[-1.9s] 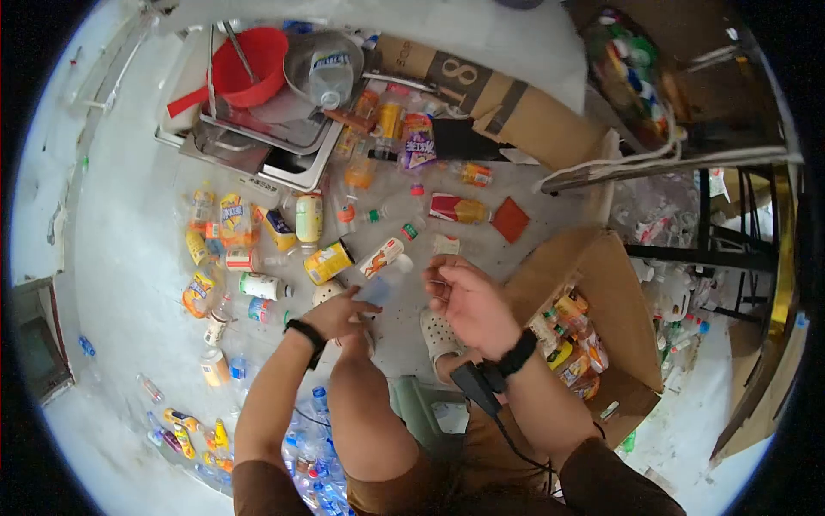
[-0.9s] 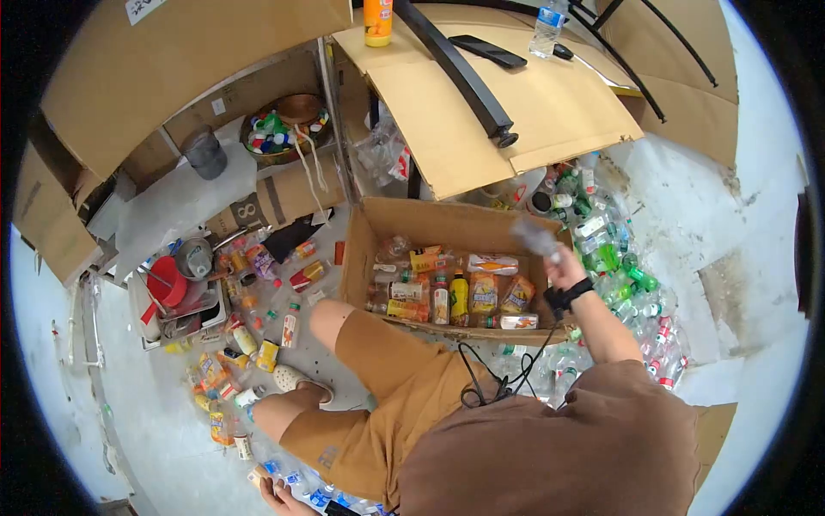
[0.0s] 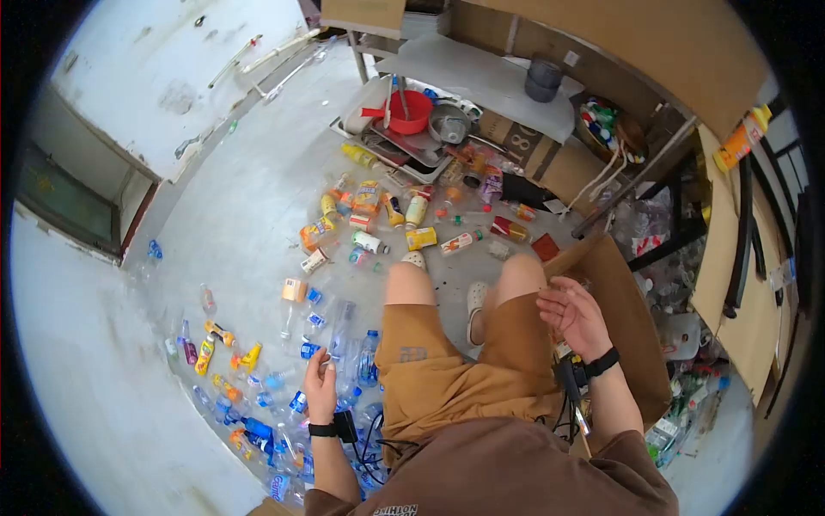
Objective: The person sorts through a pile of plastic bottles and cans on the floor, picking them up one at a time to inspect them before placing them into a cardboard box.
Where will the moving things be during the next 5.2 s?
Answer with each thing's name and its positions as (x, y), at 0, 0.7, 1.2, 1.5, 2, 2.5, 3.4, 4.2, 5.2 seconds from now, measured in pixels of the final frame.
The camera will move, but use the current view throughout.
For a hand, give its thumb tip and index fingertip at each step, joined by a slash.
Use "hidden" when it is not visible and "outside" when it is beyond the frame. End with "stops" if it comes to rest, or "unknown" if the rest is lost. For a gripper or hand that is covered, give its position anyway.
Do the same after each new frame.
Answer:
clear bottle with teal and pink label: (361, 258) (361, 258) (357, 266) (352, 302) (350, 320) stops
yellow can: (421, 237) (421, 237) (421, 237) (421, 237) (421, 237) (420, 228) (442, 161) (467, 165) (645, 373)
pale yellow bottle: (416, 210) (416, 210) (416, 210) (416, 210) (416, 210) (416, 210) (416, 210) (427, 221) (364, 283)
left hand: (332, 366)/(324, 350) (369, 283)/(365, 272) (365, 268)/(371, 258) (360, 299)/(365, 291) (386, 262)/(388, 249) (415, 234)/(417, 221) (423, 206)/(422, 194) (415, 242)/(417, 232) (355, 310)/(353, 298)
right hand: (571, 289)/(556, 281) (440, 206)/(433, 207) (431, 203)/(424, 204) (432, 203)/(424, 204) (431, 202)/(425, 204) (437, 200)/(430, 202) (441, 196)/(457, 193) (445, 190)/(459, 189) (628, 395)/(621, 399)

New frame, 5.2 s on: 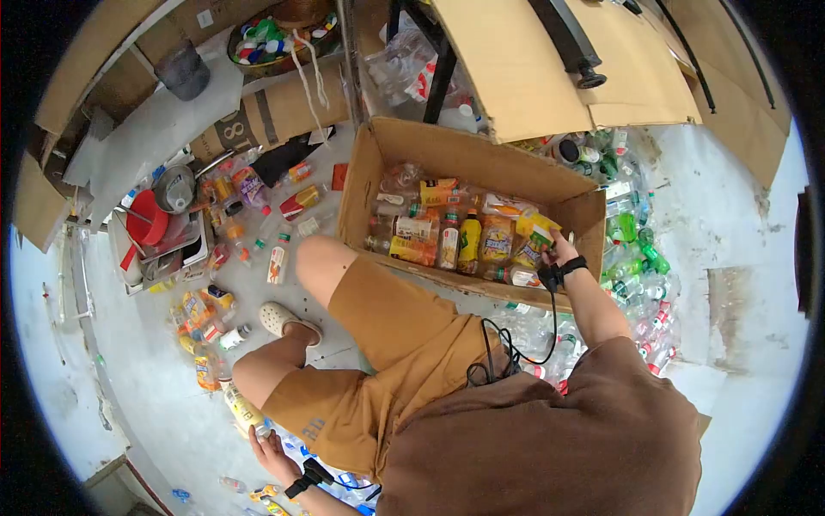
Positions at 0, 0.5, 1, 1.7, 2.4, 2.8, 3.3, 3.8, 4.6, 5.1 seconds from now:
yellow can: (538, 230) (469, 209) stops
pale yellow bottle: (242, 408) (217, 398) (362, 332) (548, 220) stops
white and green bottle: (233, 338) (233, 338) (233, 338) (233, 338) (233, 338) (233, 338) (233, 338) (233, 338) (233, 339) (209, 379)
left hand: (258, 438)/(250, 426) (244, 445)/(229, 430) (328, 402)/(340, 384) (284, 404)/(269, 382) (266, 431)/(251, 415) (259, 442)/(245, 429) (263, 436)/(251, 427) (251, 368)/(244, 362) (244, 348)/(241, 346) (215, 426)/(211, 417)
right hand: (550, 224)/(547, 233) (502, 241)/(498, 237) (421, 338)/(384, 274) (561, 227)/(552, 231) (528, 237)/(520, 241) (455, 233)/(441, 230) (244, 312)/(240, 315) (210, 309)/(210, 313) (204, 317)/(206, 320) (205, 367)/(188, 342)

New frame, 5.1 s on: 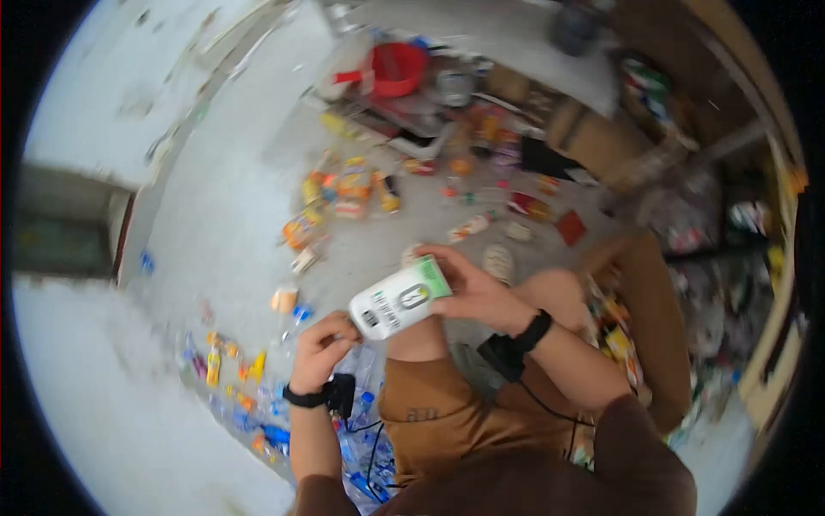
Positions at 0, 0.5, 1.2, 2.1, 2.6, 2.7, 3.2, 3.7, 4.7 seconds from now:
white and green bottle: (398, 299) (660, 370) hidden hidden hidden hidden hidden hidden hidden
clear bottle with white and brown label: (305, 258) (305, 258) (305, 258) (305, 258) (305, 258) (305, 258) (340, 257) (391, 201) (411, 134)
large bottle with orange and yellow label: (302, 230) (302, 230) (302, 230) (302, 230) (302, 230) (302, 230) (302, 230) (302, 230) (341, 258)
left hand: (349, 343)/(351, 328) (366, 395)/(359, 363) (371, 396)/(366, 371) (348, 367)/(348, 358) (336, 288)/(327, 278) (326, 277)/(316, 266) (340, 269)/(331, 256) (403, 235)/(405, 202) (350, 269)/(325, 247)
right hand: (436, 303)/(424, 251) (668, 385)/(662, 373) (675, 390)/(663, 378) (489, 318)/(476, 311) (433, 221)/(427, 221) (433, 213)/(427, 214) (443, 200)/(445, 205) (441, 220)/(446, 202) (448, 219)/(455, 210)

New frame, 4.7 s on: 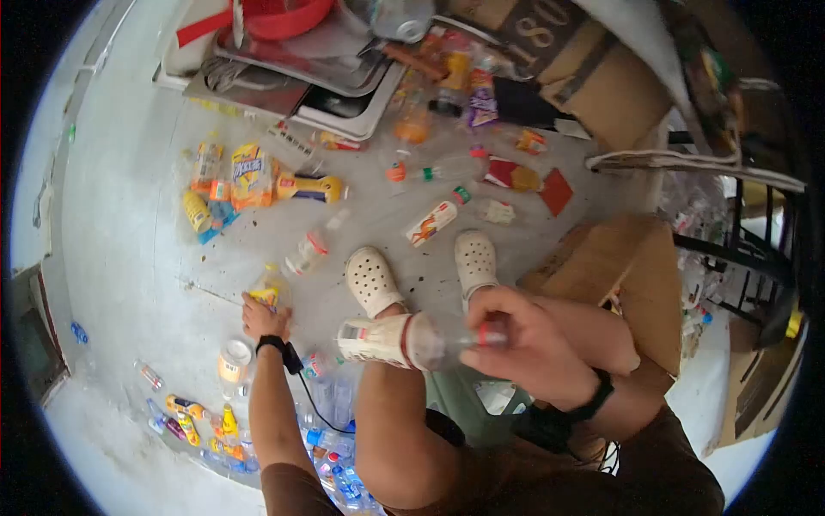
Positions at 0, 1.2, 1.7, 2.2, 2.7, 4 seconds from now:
clear bottle with white and brown label: (406, 341) (670, 402) (672, 403) (672, 403) hidden hidden
large bottle with orange and yellow label: (267, 294) (320, 478) (336, 508) outside (676, 375) hidden
left hand: (285, 313)/(242, 294) (352, 495)/(303, 485) outside outside outside outside
right hand: (469, 358)/(475, 327) (638, 381)/(632, 380) (621, 373)/(615, 370) outside/(658, 501) (675, 415)/(672, 404) (660, 369)/(655, 354)

